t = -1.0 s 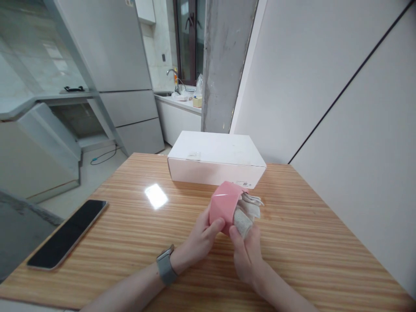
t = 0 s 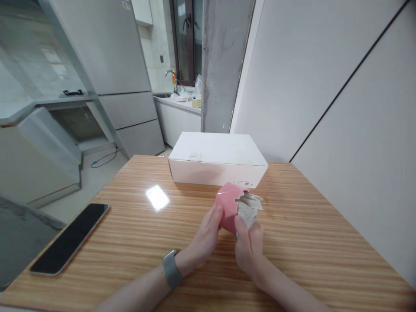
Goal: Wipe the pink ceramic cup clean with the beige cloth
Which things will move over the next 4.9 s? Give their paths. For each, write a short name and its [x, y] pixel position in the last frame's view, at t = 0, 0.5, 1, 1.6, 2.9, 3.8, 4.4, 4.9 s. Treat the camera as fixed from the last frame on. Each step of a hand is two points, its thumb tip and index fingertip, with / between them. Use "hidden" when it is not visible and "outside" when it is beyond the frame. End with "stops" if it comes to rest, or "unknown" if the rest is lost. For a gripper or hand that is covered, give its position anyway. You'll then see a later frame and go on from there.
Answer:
pink ceramic cup: [230, 205] [219, 209] [229, 204] [224, 206] [228, 207] [226, 208] [222, 210] [227, 209]
beige cloth: [248, 209] [235, 208] [246, 205] [238, 204] [242, 203] [236, 208] [232, 212] [241, 207]
left hand: [219, 204]/[231, 200] [213, 191]/[229, 194] [233, 212]/[236, 197] [218, 197]/[231, 195] [224, 202]/[232, 201] [226, 206]/[234, 209] [217, 195]/[229, 194] [222, 205]/[231, 205]
right hand: [236, 217]/[225, 219] [224, 219]/[215, 213] [239, 210]/[224, 206] [231, 213]/[223, 217] [235, 207]/[225, 211] unknown

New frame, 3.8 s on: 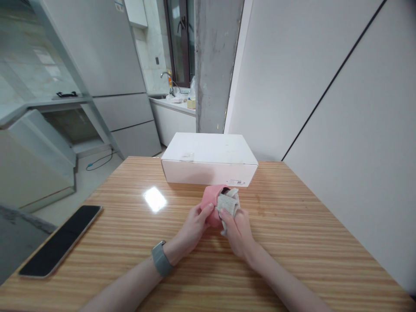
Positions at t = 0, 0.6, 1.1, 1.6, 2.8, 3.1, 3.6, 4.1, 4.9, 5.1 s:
left hand: [215, 204]/[223, 207] [206, 194]/[218, 192] [211, 202]/[221, 203] [205, 195]/[219, 203] [202, 191]/[219, 192] [208, 197]/[219, 192] [206, 197]/[216, 195] [212, 204]/[220, 196] [203, 194]/[221, 195] [205, 195]/[220, 191]

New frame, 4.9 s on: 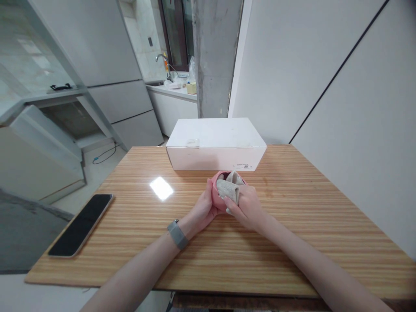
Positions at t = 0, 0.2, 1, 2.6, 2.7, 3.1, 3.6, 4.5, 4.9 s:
pink ceramic cup: [224, 191] [224, 190] [228, 193] [231, 185] [229, 187] [221, 195] [227, 190] [227, 189] [224, 191]
beige cloth: [229, 187] [230, 185] [239, 186] [241, 193] [237, 196] [227, 201] [239, 194] [239, 196] [235, 197]
left hand: [212, 179]/[230, 178] [214, 179]/[228, 175] [216, 180]/[232, 180] [220, 184]/[230, 178] [215, 181]/[230, 180] [207, 173]/[229, 181] [223, 186]/[235, 180] [229, 201]/[234, 185] [219, 188]/[223, 193]
right hand: [223, 195]/[221, 197] [225, 190]/[225, 198] [235, 188]/[237, 199] [233, 202]/[228, 207] [230, 207]/[223, 204] [226, 215]/[220, 213] [233, 201]/[228, 202] [235, 206]/[230, 207] [230, 212]/[223, 209]

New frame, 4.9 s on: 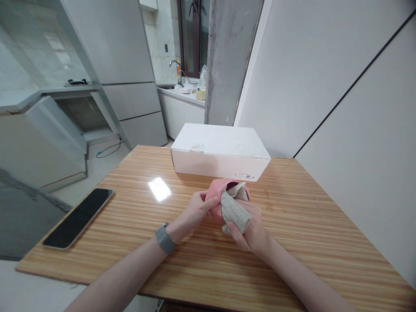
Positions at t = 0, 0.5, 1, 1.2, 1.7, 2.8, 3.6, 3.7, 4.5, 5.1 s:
left hand: [220, 196]/[223, 202] [217, 187]/[232, 194] unknown
right hand: [229, 222]/[223, 219] [226, 224]/[217, 211] [226, 226]/[219, 217] [227, 229]/[222, 226] [232, 212]/[230, 217] [232, 209]/[228, 213] [220, 217]/[218, 216] [223, 214]/[220, 213] unknown

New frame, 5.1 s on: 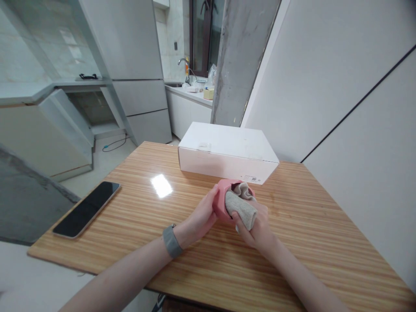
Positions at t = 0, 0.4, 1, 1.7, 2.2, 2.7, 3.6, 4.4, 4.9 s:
beige cloth: [241, 205] [251, 202] [250, 202] [241, 211] [251, 205] [243, 213] [255, 207] [250, 213] [247, 217]
left hand: [222, 185]/[239, 186] [228, 193]/[238, 190] [229, 192]/[239, 188] [219, 183]/[239, 191] [227, 191]/[244, 189] unknown
right hand: [234, 212]/[232, 214] [240, 203]/[236, 213] [237, 204]/[233, 212] [234, 216]/[229, 214] [242, 204]/[235, 205] [235, 221]/[235, 228] [241, 207]/[237, 214] unknown

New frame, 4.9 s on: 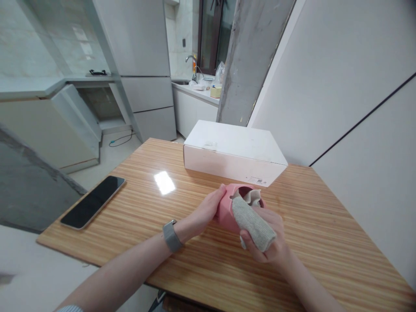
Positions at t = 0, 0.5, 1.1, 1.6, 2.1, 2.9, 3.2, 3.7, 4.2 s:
pink ceramic cup: [237, 207] [242, 202] [240, 203] [239, 202] [229, 193] [236, 203] [231, 198] [232, 197] [238, 214]
beige cloth: [252, 220] [253, 219] [253, 218] [258, 217] [281, 185] [252, 183] [251, 186] [248, 188] [252, 187]
left hand: [225, 184]/[241, 193] [238, 200]/[249, 196] [234, 192]/[247, 193] [240, 201]/[247, 194] [219, 180]/[229, 177] [227, 187]/[239, 190] [228, 186]/[230, 180] [220, 182]/[225, 186] [234, 214]/[235, 194]

